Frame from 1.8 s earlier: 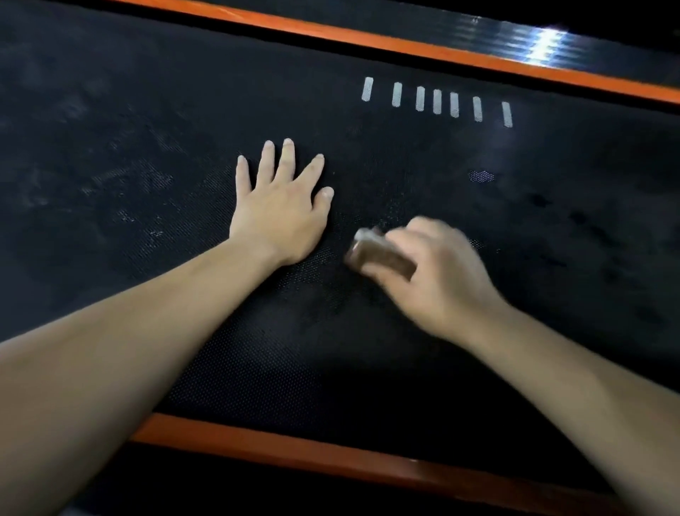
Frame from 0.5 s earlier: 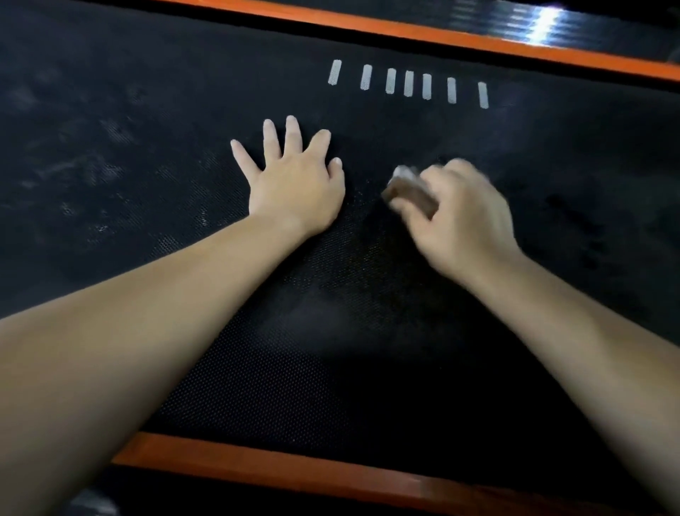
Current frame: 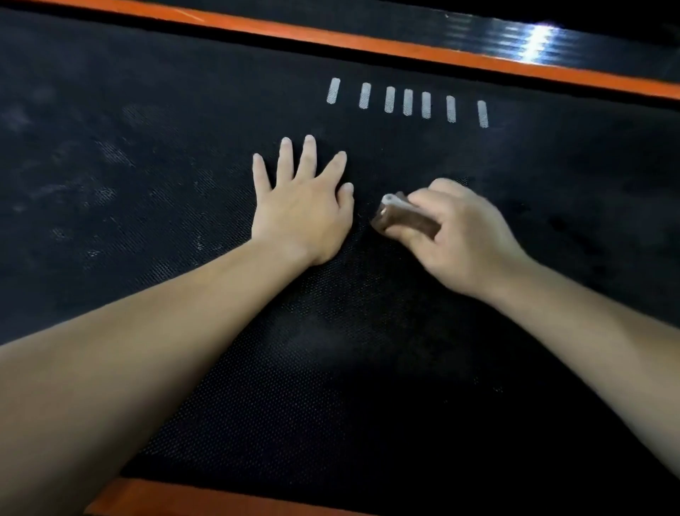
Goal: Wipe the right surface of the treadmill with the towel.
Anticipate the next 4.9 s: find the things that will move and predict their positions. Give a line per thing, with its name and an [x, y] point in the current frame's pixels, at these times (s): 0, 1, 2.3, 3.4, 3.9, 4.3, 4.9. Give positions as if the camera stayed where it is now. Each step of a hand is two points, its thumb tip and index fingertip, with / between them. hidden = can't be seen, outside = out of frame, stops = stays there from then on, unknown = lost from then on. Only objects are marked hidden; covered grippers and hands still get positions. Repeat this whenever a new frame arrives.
folded brown and grey towel: [405, 216] [431, 133] [461, 109] [473, 238] [499, 243] [526, 253] [499, 350]
left hand: [344, 184]/[338, 150] [398, 186]/[384, 144] [402, 184]/[386, 142] [399, 183]/[381, 147] [415, 188]/[385, 146] [426, 225]/[398, 177] [433, 232]/[408, 186]
right hand: [387, 232]/[417, 234] [418, 142]/[437, 148] [448, 117]/[465, 123] [459, 246]/[488, 256] [484, 247]/[508, 258] [502, 258]/[527, 270] [495, 376]/[506, 362]

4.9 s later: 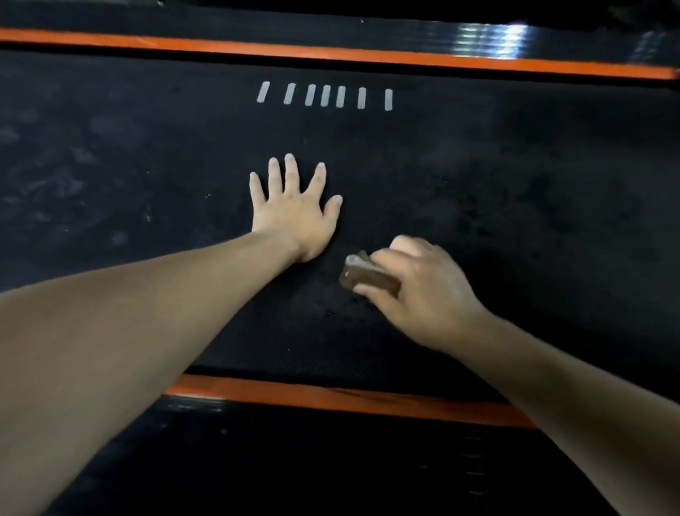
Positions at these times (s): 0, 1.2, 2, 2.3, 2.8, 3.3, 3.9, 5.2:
folded brown and grey towel: [369, 273] [433, 197] [426, 138] [417, 107] [444, 62] [441, 90] [472, 113] [468, 229]
left hand: [334, 195]/[318, 162] [365, 187]/[349, 163] [392, 165]/[375, 139] [403, 162]/[375, 135] [402, 162]/[375, 134] [402, 164]/[373, 137] [400, 166]/[372, 140] [396, 168]/[370, 144]
right hand: [359, 289]/[382, 286] [421, 206]/[443, 211] [416, 151]/[427, 147] [406, 122]/[419, 119] [431, 69]/[445, 72] [430, 98]/[446, 98] [457, 124]/[475, 127] [460, 234]/[478, 235]

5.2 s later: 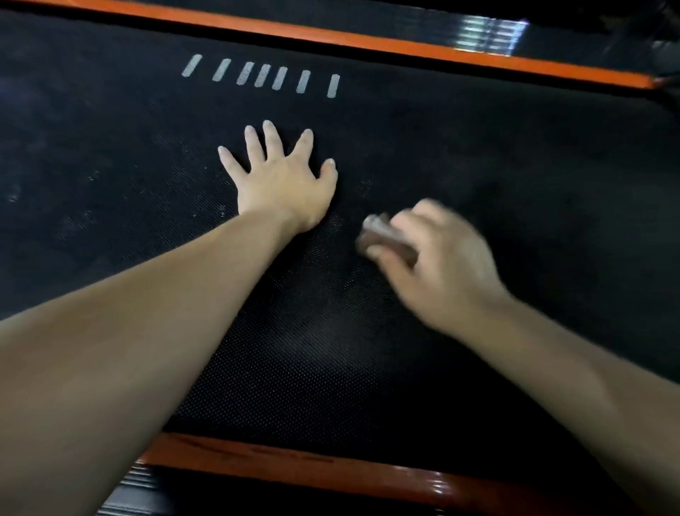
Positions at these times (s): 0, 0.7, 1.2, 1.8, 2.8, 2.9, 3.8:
folded brown and grey towel: [387, 239] [427, 218] [421, 236] [451, 176] [420, 128] [423, 131] [471, 64]
left hand: [326, 162]/[303, 133] [326, 162]/[302, 135] [374, 167]/[352, 140] [375, 166]/[355, 140] [380, 166]/[361, 133] [388, 171]/[373, 139] [422, 173]/[386, 134]
right hand: [374, 245]/[401, 248] [412, 227]/[433, 229] [414, 239]/[435, 239] [441, 181]/[460, 183] [408, 137]/[427, 138] [412, 141]/[429, 141] [466, 62]/[478, 67]

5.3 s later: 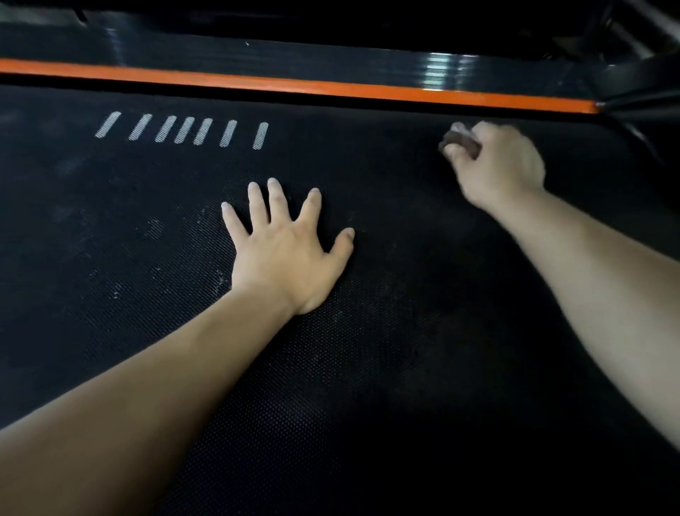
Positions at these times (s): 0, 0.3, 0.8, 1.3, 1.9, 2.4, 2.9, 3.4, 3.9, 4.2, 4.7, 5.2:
folded brown and grey towel: [460, 140] [474, 166] [435, 250] [411, 397] [514, 300] [488, 314] [504, 221] [481, 177] [454, 180] [464, 137] [475, 119] [540, 120]
left hand: [348, 229]/[312, 188] [349, 230]/[313, 190] [348, 231]/[310, 190] [344, 230]/[309, 192] [383, 237]/[363, 198] [424, 241]/[400, 203] [424, 241]/[401, 204] [425, 241]/[401, 203] [437, 228]/[409, 189] stops
right hand: [447, 144]/[464, 150] [459, 170]/[476, 178] [421, 256]/[450, 267] [396, 417]/[425, 409] [496, 307]/[529, 315] [470, 324]/[503, 326] [487, 228]/[515, 236] [465, 185]/[485, 191] [441, 193]/[463, 196] [449, 143]/[467, 149] [463, 126]/[482, 131] [529, 120]/[547, 128]

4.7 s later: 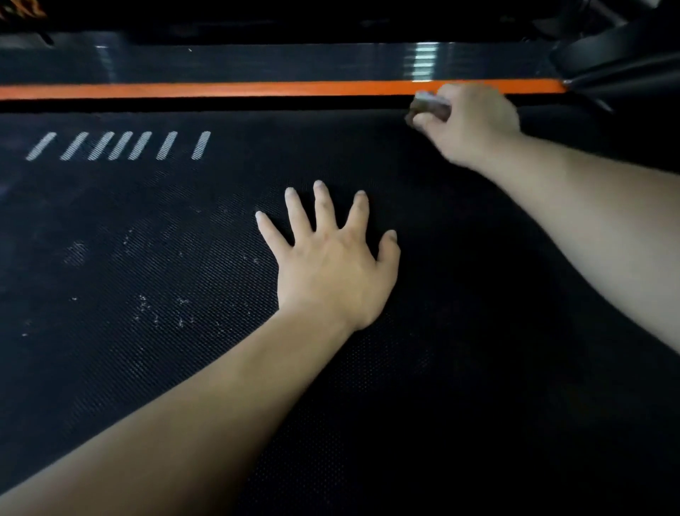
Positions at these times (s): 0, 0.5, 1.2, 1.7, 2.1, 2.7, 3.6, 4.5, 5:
folded brown and grey towel: [428, 109] [499, 104] [534, 178] [517, 307] [567, 349] [626, 267] [533, 165] [528, 106] [577, 106]
left hand: [389, 230]/[358, 187] [389, 230]/[357, 187] [392, 234]/[357, 193] [423, 284]/[385, 227] [425, 279]/[385, 231] [468, 259]/[432, 221] [478, 259]/[443, 209] stops
right hand: [416, 116]/[438, 120] [485, 104]/[509, 112] [510, 185]/[545, 199] [492, 318]/[538, 331] [547, 360]/[586, 369] [595, 274]/[635, 291] [514, 179]/[529, 178] [517, 111]/[536, 110] [567, 115]/[588, 119]

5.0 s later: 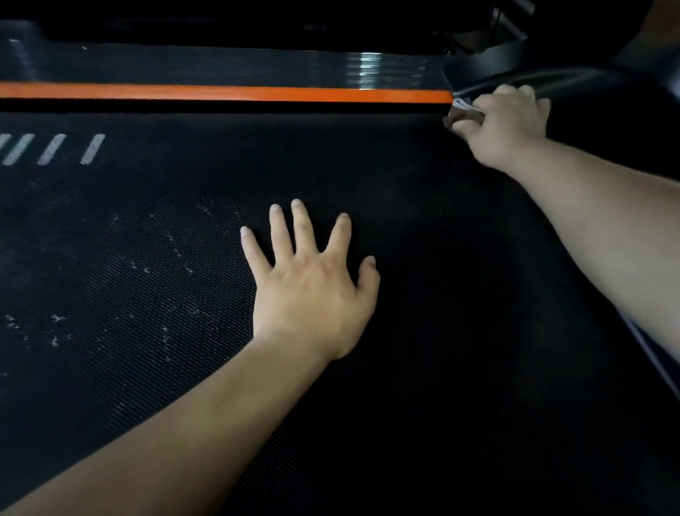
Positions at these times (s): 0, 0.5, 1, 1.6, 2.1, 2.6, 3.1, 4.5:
folded brown and grey towel: [464, 114] [506, 194] [619, 396] [629, 421] [462, 427] [421, 379] [321, 399] outside
left hand: [370, 258]/[339, 212] [369, 258]/[338, 213] [371, 296]/[346, 247] [329, 354]/[317, 295] [220, 435]/[221, 355] [223, 437]/[222, 356] [192, 452]/[197, 359] [134, 462]/[154, 365]
right hand: [456, 121]/[476, 125] [497, 200]/[517, 208] [605, 405]/[633, 419] [612, 418]/[672, 479] [449, 426]/[482, 454] [412, 390]/[446, 399] [301, 414]/[337, 424] outside

